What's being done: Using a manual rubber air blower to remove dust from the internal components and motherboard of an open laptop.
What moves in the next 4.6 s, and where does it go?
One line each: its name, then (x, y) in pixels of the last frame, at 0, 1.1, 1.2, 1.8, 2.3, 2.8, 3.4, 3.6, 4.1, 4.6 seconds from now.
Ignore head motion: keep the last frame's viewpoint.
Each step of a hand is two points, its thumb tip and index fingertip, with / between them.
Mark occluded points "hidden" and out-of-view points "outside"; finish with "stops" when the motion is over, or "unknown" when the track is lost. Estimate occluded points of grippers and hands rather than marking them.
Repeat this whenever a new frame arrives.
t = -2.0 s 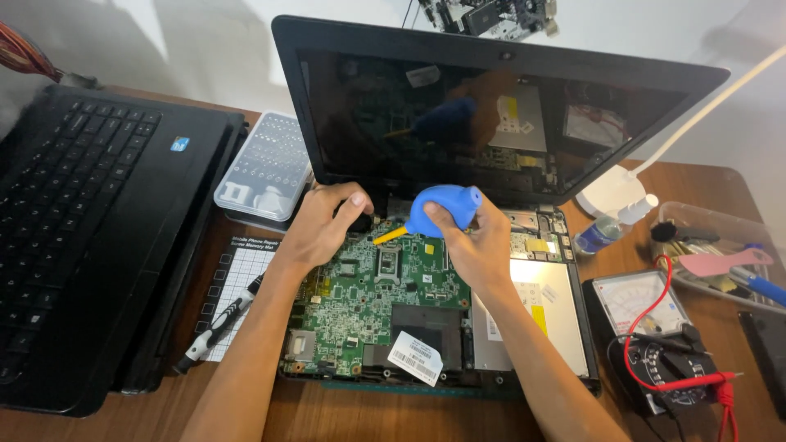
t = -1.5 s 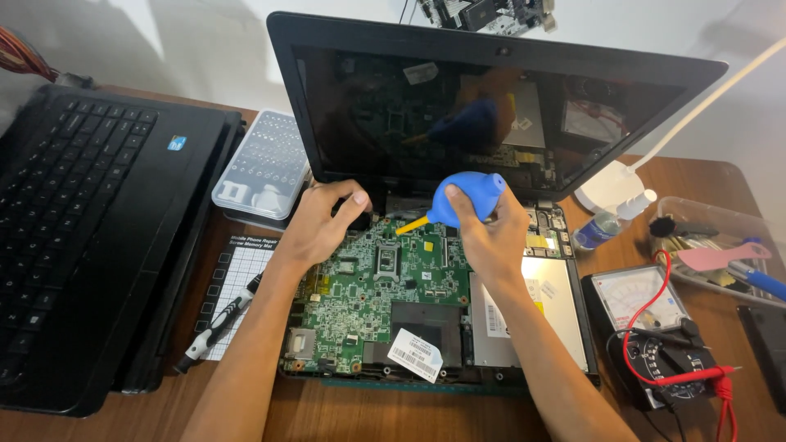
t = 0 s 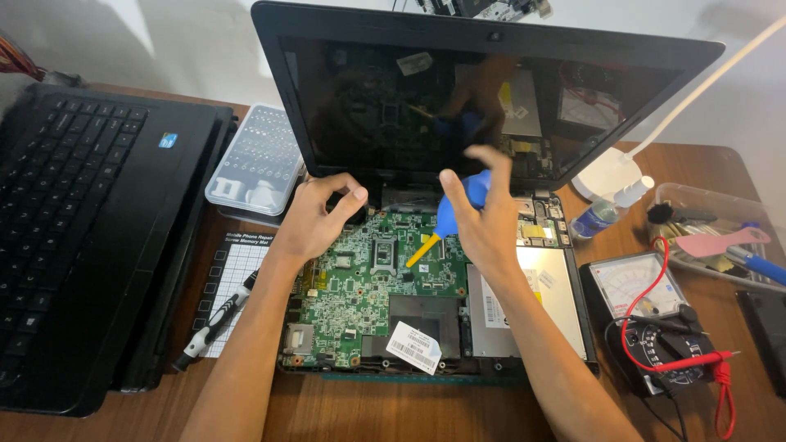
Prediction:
blue rubber air blower with yellow nozzle: (453, 211) (436, 220) (439, 222) (424, 220) (398, 214) (398, 215) (398, 229) (391, 225) (390, 224) (383, 235)
left hand: (363, 183)/(367, 205) (367, 183)/(369, 207) (367, 184)/(368, 208) (371, 190)/(367, 212) (362, 182)/(361, 213) (358, 178)/(367, 207) (355, 175)/(367, 206) (354, 176)/(368, 207) (337, 178)/(367, 202) (331, 175)/(368, 197)
right hand: (446, 172)/(472, 155) (425, 190)/(433, 190) (423, 192)/(437, 194) (429, 229)/(433, 188) (401, 230)/(382, 200) (387, 236)/(383, 202) (391, 241)/(392, 226) (383, 249)/(384, 219) (373, 246)/(374, 221) (375, 245)/(372, 228)

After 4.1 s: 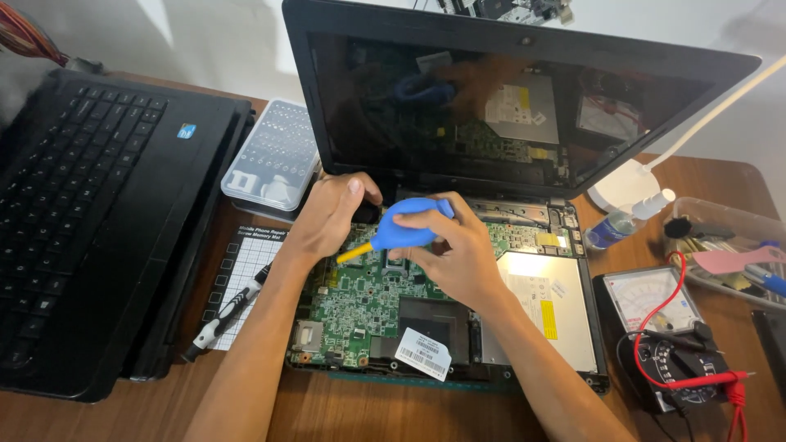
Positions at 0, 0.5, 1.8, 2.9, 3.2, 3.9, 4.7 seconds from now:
blue rubber air blower with yellow nozzle: (405, 226) (398, 237) (390, 244) (390, 261) (390, 261) (388, 270) (385, 268)
right hand: (387, 247)/(390, 222) (389, 246)/(387, 229) (384, 271)/(386, 222) (374, 302)/(384, 239) (380, 285)/(395, 258) (382, 301)/(382, 242) (373, 302)/(381, 245)

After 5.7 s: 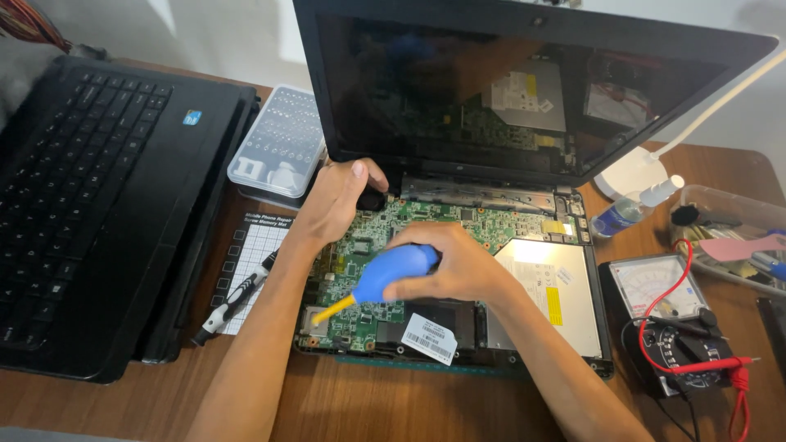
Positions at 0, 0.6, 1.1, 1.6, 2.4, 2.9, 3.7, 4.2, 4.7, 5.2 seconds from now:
blue rubber air blower with yellow nozzle: (388, 273) (392, 251) (410, 227) (401, 233) (409, 223) (426, 215) (426, 201) (417, 212) stops
left hand: (357, 157)/(390, 186) (366, 162)/(389, 192) (374, 160)/(388, 192) (374, 163)/(395, 188) (382, 173)/(393, 189) (384, 170)/(394, 197) (385, 170)/(389, 199) (381, 167)/(389, 196) stops
right hand: (380, 297)/(381, 257) (391, 267)/(398, 230) (404, 234)/(414, 202) (400, 241)/(409, 216) (405, 240)/(413, 200) (419, 215)/(431, 195) (435, 198)/(429, 164) (397, 244)/(401, 196) (397, 240)/(402, 203) (396, 239)/(405, 202)

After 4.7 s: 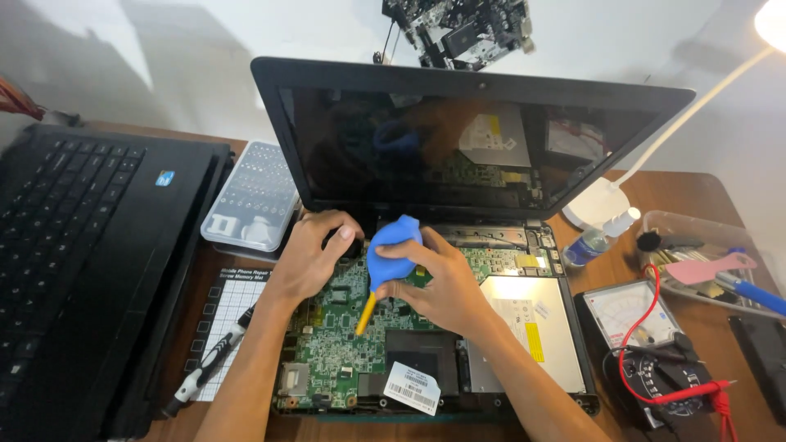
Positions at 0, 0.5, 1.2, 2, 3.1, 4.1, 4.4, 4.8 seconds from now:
blue rubber air blower with yellow nozzle: (391, 258) (390, 256) (404, 239) (419, 229) (405, 244) (401, 247) (397, 256) (403, 252)
left hand: (351, 216)/(364, 243) (352, 215)/(362, 243) (350, 220)/(361, 243) (317, 199)/(363, 232) (305, 200)/(360, 228) (314, 204)/(364, 231) stops
right hand: (371, 290)/(373, 253) (370, 289)/(376, 251) (383, 266)/(395, 214) (397, 250)/(425, 224) (394, 254)/(420, 230) (395, 262)/(405, 228) (391, 255)/(407, 230) (390, 264)/(409, 231)

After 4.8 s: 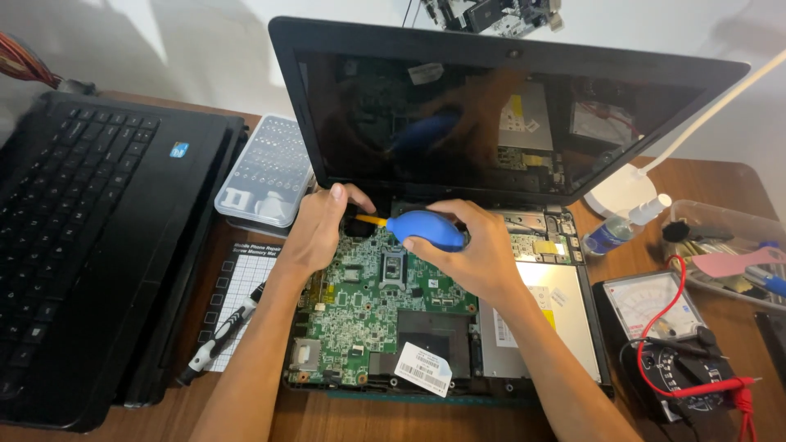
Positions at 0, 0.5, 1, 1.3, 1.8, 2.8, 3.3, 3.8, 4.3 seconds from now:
blue rubber air blower with yellow nozzle: (420, 230) (422, 226) (418, 231) (420, 229) (421, 231) (417, 225) (417, 229) (413, 235) (412, 244)
left hand: (332, 177)/(381, 203) (336, 182)/(378, 207) (326, 179)/(376, 206) (315, 176)/(373, 203) stops
right hand: (407, 241)/(427, 209) (415, 230)/(428, 208) (403, 257)/(421, 210) (407, 251)/(426, 205) (410, 250)/(424, 209) (403, 246)/(423, 204) (404, 259)/(421, 208) (406, 258)/(421, 234) (408, 260)/(419, 244)

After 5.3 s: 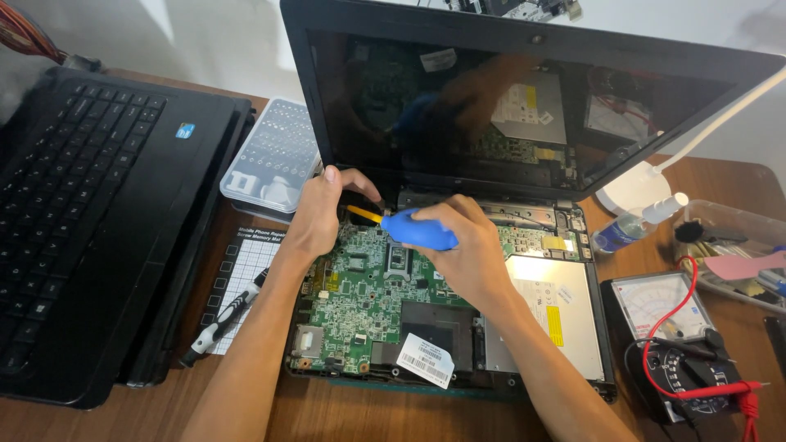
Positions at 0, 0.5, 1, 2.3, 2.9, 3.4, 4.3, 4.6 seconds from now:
blue rubber air blower with yellow nozzle: (414, 230) (413, 231) (409, 235) (393, 248) (398, 250) (409, 230) (442, 212) (446, 214)
left hand: (327, 163)/(384, 197) (328, 164)/(383, 198) (317, 162)/(382, 196) (313, 165)/(381, 196) (319, 164)/(383, 200) (320, 164)/(384, 199) (343, 208)/(388, 196) (330, 169)/(386, 200)
right hand: (408, 244)/(416, 218) (408, 242)/(416, 217) (395, 264)/(418, 206) (387, 277)/(389, 225) (392, 253)/(410, 239) (390, 268)/(416, 201) (435, 205)/(448, 208) (434, 204)/(446, 215)

